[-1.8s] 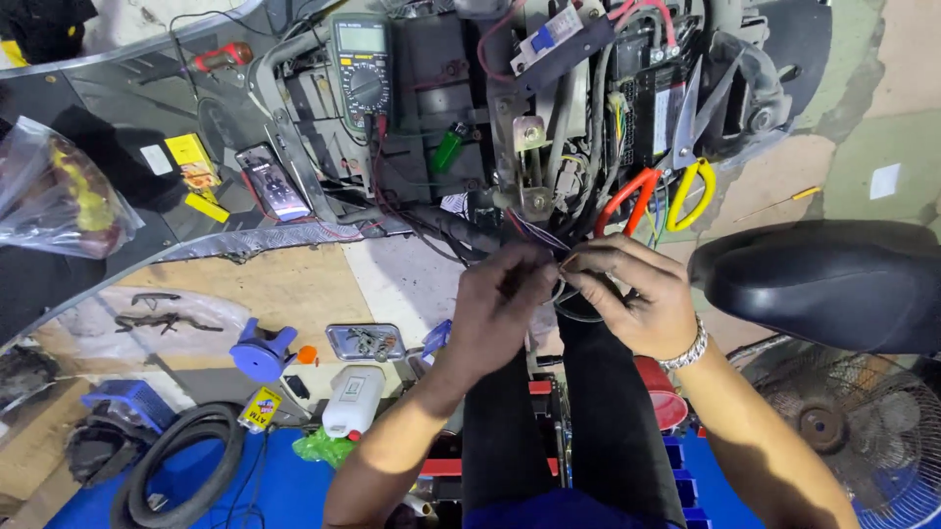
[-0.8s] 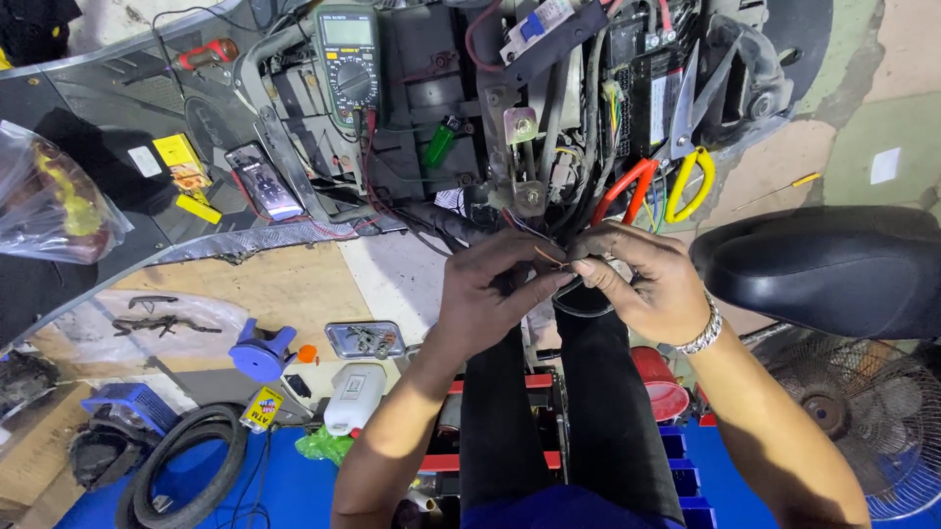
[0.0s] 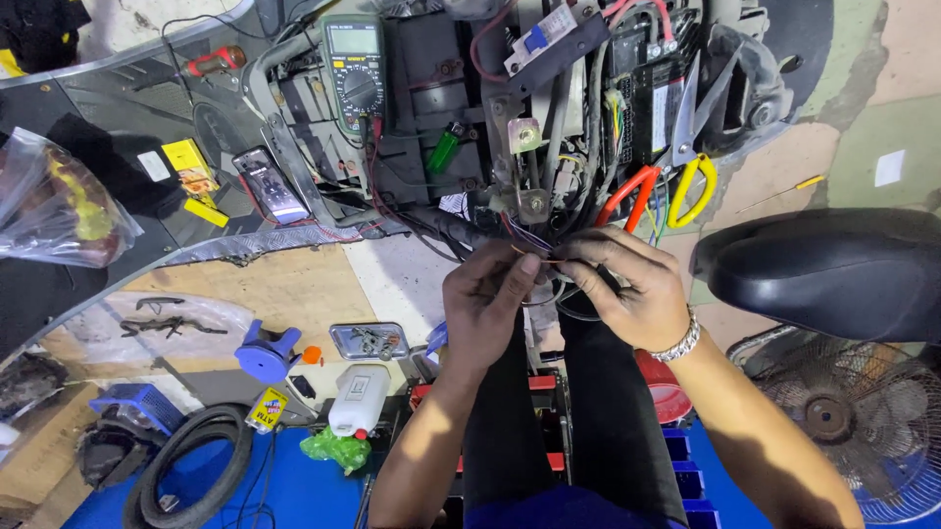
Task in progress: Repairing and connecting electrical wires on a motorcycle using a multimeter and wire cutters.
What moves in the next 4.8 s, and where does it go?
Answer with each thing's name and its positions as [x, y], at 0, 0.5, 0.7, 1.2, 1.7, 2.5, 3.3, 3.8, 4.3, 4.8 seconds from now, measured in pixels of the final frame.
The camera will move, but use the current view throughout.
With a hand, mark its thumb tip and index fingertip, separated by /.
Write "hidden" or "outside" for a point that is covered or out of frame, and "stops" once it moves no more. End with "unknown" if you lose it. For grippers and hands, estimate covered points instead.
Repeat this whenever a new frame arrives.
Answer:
wire bundle with white connector: [544, 260] [543, 258] [545, 253] [546, 251] [541, 264] [542, 258] [535, 259] [539, 255] [593, 239] [595, 247]
left hand: [533, 260]/[538, 260] [541, 265]/[540, 260] [535, 254]/[535, 245] [541, 251]/[554, 252] [548, 263]/[537, 242] [536, 253]/[534, 241] [530, 250]/[525, 239] [539, 252]/[535, 239] [597, 239]/[590, 224] [584, 231]/[577, 218]
right hand: [562, 260]/[557, 254] [558, 261]/[554, 263] [553, 258]/[548, 262] [556, 265]/[556, 265] [551, 260]/[549, 255] [550, 258]/[551, 249] [537, 262]/[546, 255] [544, 258]/[553, 249] [609, 211]/[616, 204] [665, 202]/[662, 197]

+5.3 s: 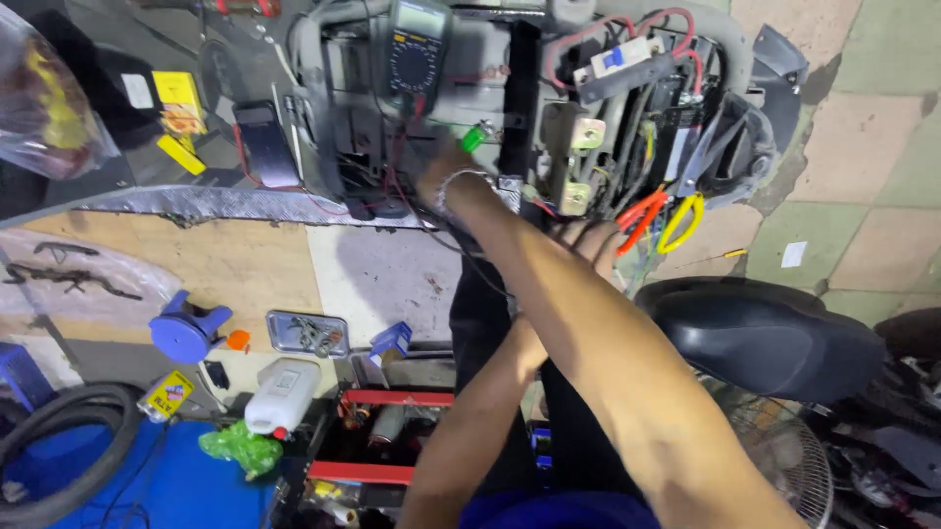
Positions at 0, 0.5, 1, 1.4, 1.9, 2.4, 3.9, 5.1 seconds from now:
green lighter: [470, 140] [459, 129] [699, 284] [678, 263] [679, 259] [682, 255] [655, 281] [639, 279]
left hand: [606, 245]/[608, 235] [595, 240]/[598, 227] [615, 246]/[620, 240] [617, 246]/[626, 237] [620, 245]/[619, 232] [615, 243]/[622, 236] [619, 254]/[622, 242] [620, 253]/[625, 248]
right hand: [434, 173]/[447, 142] [444, 142]/[470, 135] [657, 258]/[668, 263] [625, 239]/[632, 244] [619, 235]/[628, 240] [624, 235]/[635, 237] [649, 247]/[629, 270] [642, 253]/[618, 266]

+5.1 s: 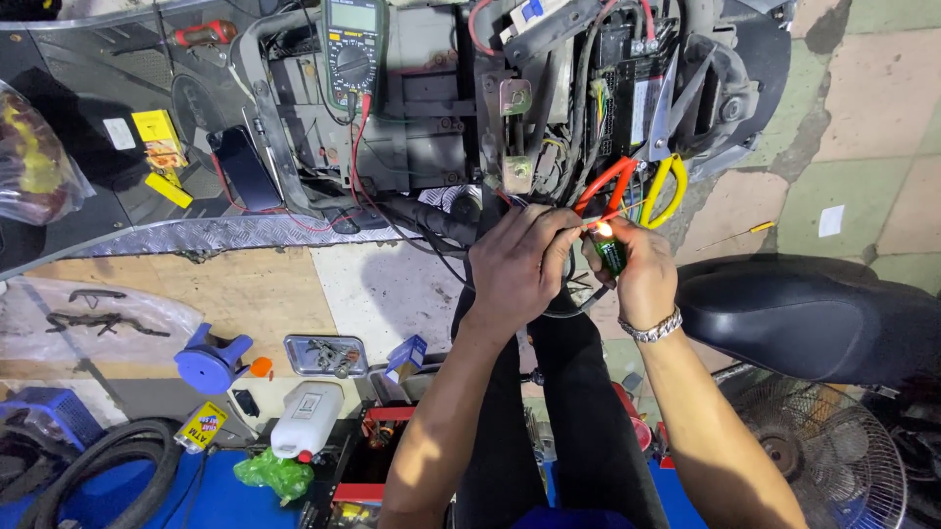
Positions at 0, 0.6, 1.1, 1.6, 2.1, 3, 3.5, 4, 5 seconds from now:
green lighter: [609, 253] [622, 246] [623, 245] [613, 250] [602, 252] [643, 243] [589, 295] [412, 146] [426, 135]
wire bundle with white connector: [579, 231] [584, 227] [585, 229] [583, 231] [582, 230] [586, 234] [532, 224] [532, 224] [584, 226]
left hand: [574, 224]/[581, 217] [579, 226]/[581, 217] [580, 226]/[582, 217] [579, 226]/[583, 218] [581, 224]/[584, 216] [582, 229]/[582, 220] [533, 281]/[528, 251] [415, 147]/[395, 130] [615, 186]/[593, 160]
right hand: [620, 225]/[596, 243] [632, 214]/[602, 237] [631, 214]/[602, 238] [619, 216]/[595, 238] [612, 220]/[591, 238] [599, 228]/[611, 237] [638, 285]/[618, 220] [563, 270]/[575, 256] [616, 195]/[695, 150]

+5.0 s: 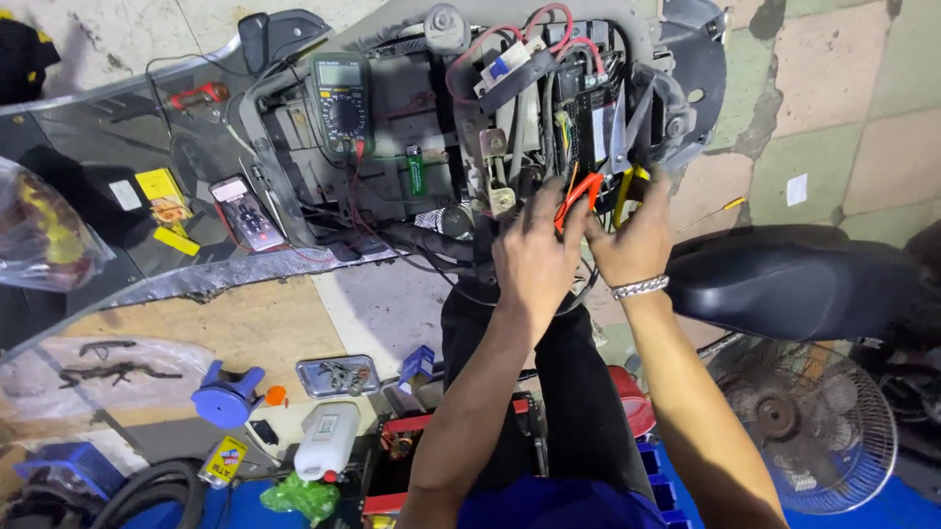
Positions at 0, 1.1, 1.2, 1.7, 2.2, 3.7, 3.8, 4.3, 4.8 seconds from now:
scissors with orange and yellow handles: [617, 165] [655, 212] [644, 179] [643, 193] [592, 235] [611, 212] [626, 207] [623, 243] [644, 211]
wire bundle with white connector: [563, 240] [562, 260] [557, 258] [532, 254] [518, 252] [557, 261] [562, 250] [565, 254] [587, 258]
left hand: [584, 205]/[563, 185] [581, 242]/[573, 231] [576, 244]/[571, 235] [530, 261]/[522, 250] [456, 209]/[453, 199] [545, 249]/[550, 235] [550, 262]/[540, 242] [568, 265]/[564, 262] [591, 271]/[587, 216]
right hand: [589, 207]/[649, 162] [608, 232]/[629, 201] [602, 210]/[632, 175] [597, 215]/[630, 179] [558, 254]/[584, 224] [569, 258]/[578, 223] [574, 248]/[591, 216] [567, 250]/[599, 228] [606, 246]/[597, 231]

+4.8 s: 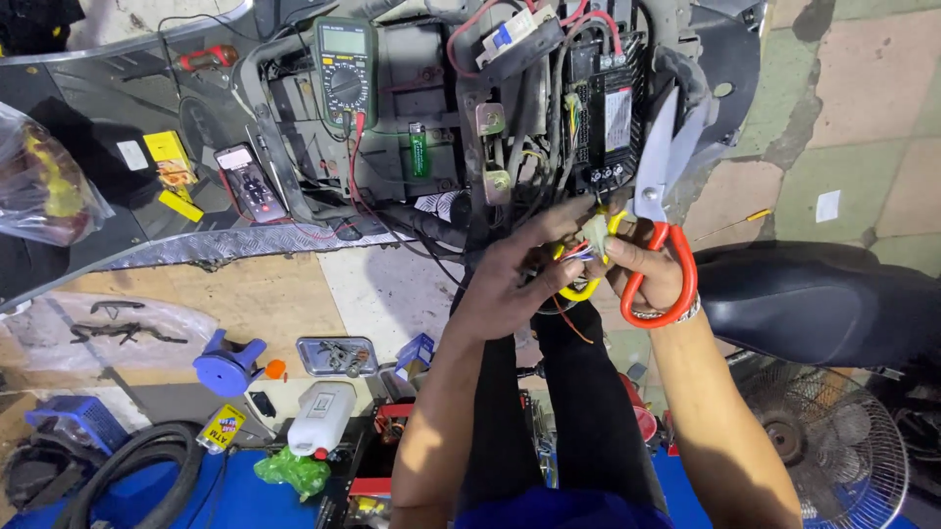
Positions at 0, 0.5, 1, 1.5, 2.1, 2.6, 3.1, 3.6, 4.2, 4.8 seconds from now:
scissors with orange and yellow handles: [648, 200] [675, 214] [664, 194] [655, 209] [670, 204] [619, 263] [619, 257] [616, 256] [622, 257] [623, 254]
wire bundle with white connector: [582, 247] [566, 234] [570, 230] [560, 247] [568, 246] [566, 242] [564, 248] [563, 249] [549, 254] [546, 248]
left hand: [582, 260]/[582, 199] [576, 236]/[561, 188] [575, 225]/[580, 191] [572, 246]/[567, 215] [583, 246]/[558, 205] [587, 237]/[561, 205] [576, 241]/[548, 211] [580, 239]/[552, 215] [579, 258]/[564, 223] [566, 256]/[569, 222]
right hand: [604, 235]/[597, 219] [591, 249]/[632, 204] [596, 220]/[632, 187] [592, 235]/[626, 201] [603, 232]/[632, 202] [600, 282]/[616, 248] [597, 268]/[617, 244] [594, 259]/[615, 247] [633, 279]/[631, 238] [636, 266]/[630, 229]

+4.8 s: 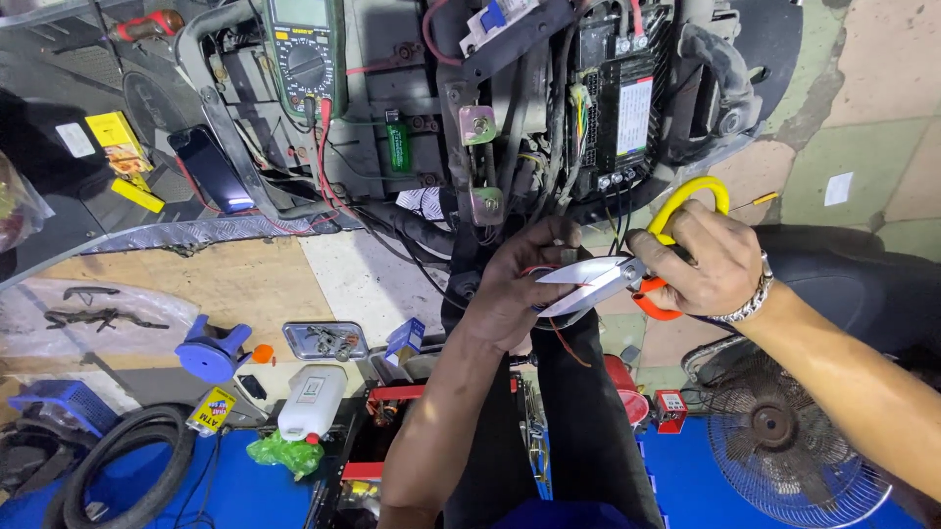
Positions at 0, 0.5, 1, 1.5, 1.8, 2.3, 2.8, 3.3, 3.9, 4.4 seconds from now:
scissors with orange and yellow handles: [632, 273] [629, 271] [605, 295] [609, 296] [608, 294] [621, 279] [623, 273] [603, 283] [633, 293] [613, 295]
wire bundle with white connector: [544, 267] [546, 258] [555, 277] [561, 281] [557, 279] [542, 268] [540, 261] [543, 251] [546, 257] [575, 273]
left hand: [568, 282]/[571, 239] [569, 270]/[580, 229] [579, 269]/[559, 241] [576, 270]/[555, 247] [578, 266]/[553, 246] [576, 278]/[562, 243] [567, 275]/[568, 239] [562, 263]/[566, 234] [577, 257]/[556, 226] [590, 236]/[576, 236]
right hand: [647, 290]/[640, 244] [636, 293]/[636, 252] [580, 302]/[599, 284] [582, 301]/[605, 287] [579, 300]/[604, 285] [628, 307]/[631, 260] [633, 296]/[632, 252] [580, 292]/[600, 264] [596, 309]/[603, 285] [591, 320]/[596, 296]

